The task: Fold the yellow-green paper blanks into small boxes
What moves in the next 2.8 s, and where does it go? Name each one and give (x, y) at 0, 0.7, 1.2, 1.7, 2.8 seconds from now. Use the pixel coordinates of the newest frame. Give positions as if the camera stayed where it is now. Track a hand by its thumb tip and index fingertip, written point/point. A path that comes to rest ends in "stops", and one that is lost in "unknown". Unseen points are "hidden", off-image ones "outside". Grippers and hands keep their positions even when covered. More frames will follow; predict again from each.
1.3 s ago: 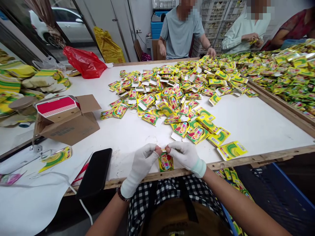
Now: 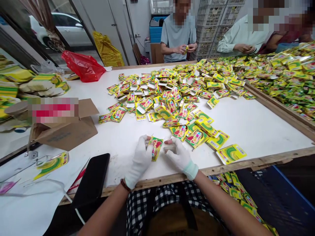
yellow-green paper box: (156, 148) (159, 166) stops
left hand: (153, 144)/(151, 140) (157, 160)/(155, 153) (156, 156)/(155, 151) (154, 154)/(157, 156) (155, 160)/(153, 167)
right hand: (167, 151)/(169, 144) (165, 157)/(163, 151) (166, 155)/(163, 147) (165, 155)/(163, 159) (168, 164)/(163, 161)

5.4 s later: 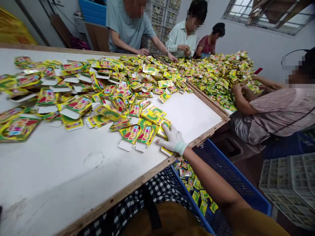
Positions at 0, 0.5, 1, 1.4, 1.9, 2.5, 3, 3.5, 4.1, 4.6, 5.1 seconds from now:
yellow-green paper box: (168, 149) (140, 150) (126, 166) (118, 182) (117, 184) (117, 187) (197, 165) hidden hidden hidden hidden
yellow-green paper box: (129, 135) (129, 135) (129, 135) (129, 135) (129, 135) (129, 135) (109, 139) (114, 174) (113, 184) stops
yellow-green paper box: (146, 135) (119, 137) (119, 137) (119, 137) (119, 137) (119, 137) (119, 137) hidden hidden hidden hidden
yellow-green paper box: (163, 130) (119, 144) stops
right hand: (156, 142)/(162, 125) (147, 148)/(142, 142) (128, 181)/(111, 159) (123, 173)/(118, 160) (117, 173)/(111, 166) (124, 180)/(115, 184) (170, 139)/(158, 145) (114, 181)/(104, 168) (115, 172)/(112, 167) (112, 174)/(107, 174) (119, 182)/(112, 183)

